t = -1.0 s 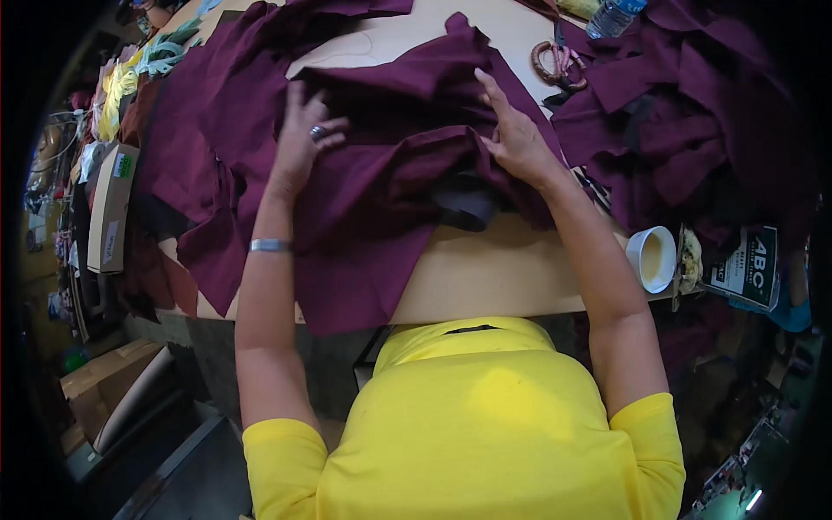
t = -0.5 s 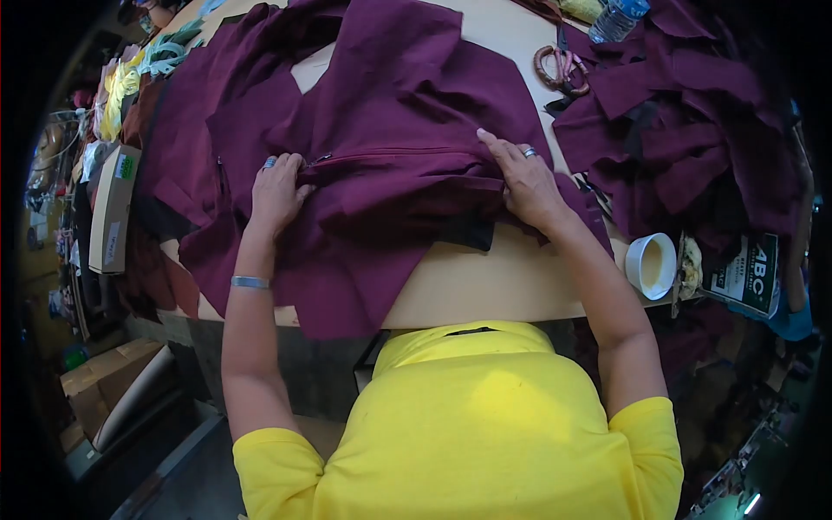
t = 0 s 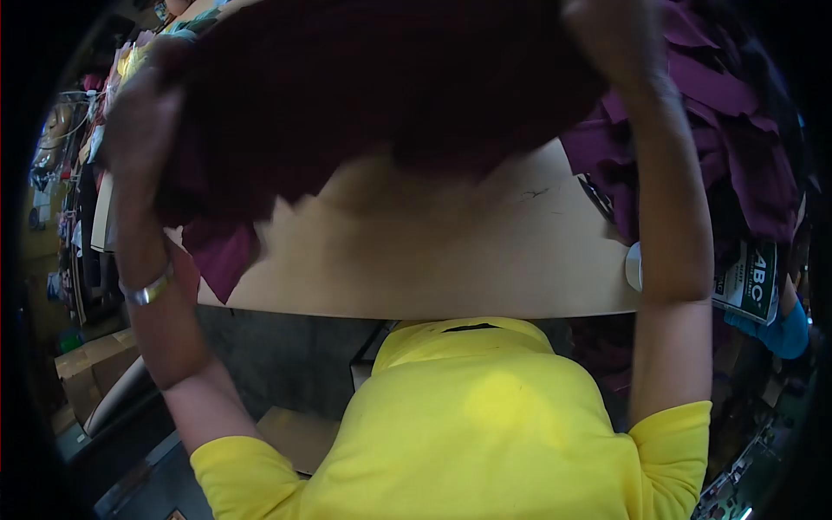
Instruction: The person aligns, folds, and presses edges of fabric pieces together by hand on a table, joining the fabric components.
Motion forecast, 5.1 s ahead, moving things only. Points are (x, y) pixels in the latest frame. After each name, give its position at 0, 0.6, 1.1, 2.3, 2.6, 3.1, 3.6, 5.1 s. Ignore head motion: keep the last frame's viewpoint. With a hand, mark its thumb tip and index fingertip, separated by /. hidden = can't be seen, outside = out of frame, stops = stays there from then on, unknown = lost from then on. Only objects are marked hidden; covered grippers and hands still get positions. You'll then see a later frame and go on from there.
maroon fabric piece with zipper: (377, 84) (286, 193) hidden (253, 61) stops
maroon fabric piece with black lining: hidden hidden hidden (729, 107) (781, 175) (453, 162) (412, 188) (431, 147)
left hand: (194, 79)/(181, 64) (200, 221)/(190, 195) unknown
right hand: (568, 9)/outside outside unknown

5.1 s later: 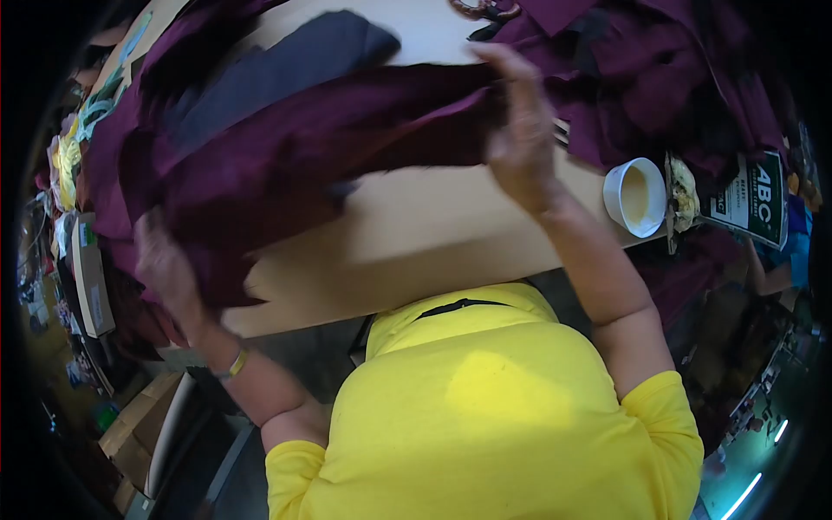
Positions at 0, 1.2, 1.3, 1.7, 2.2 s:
maroon fabric piece with black lining: (306, 143) (209, 205) (211, 202) (225, 190) (198, 205)
left hand: (149, 226)/(146, 211) (275, 168)/(262, 139) (286, 167)/(274, 136) (305, 155)/(300, 123) (257, 152)/(263, 126)
right hand: (495, 107)/(473, 41) (431, 112)/(445, 62) (431, 120)/(445, 70) (448, 188)/(449, 133) (515, 246)/(524, 212)

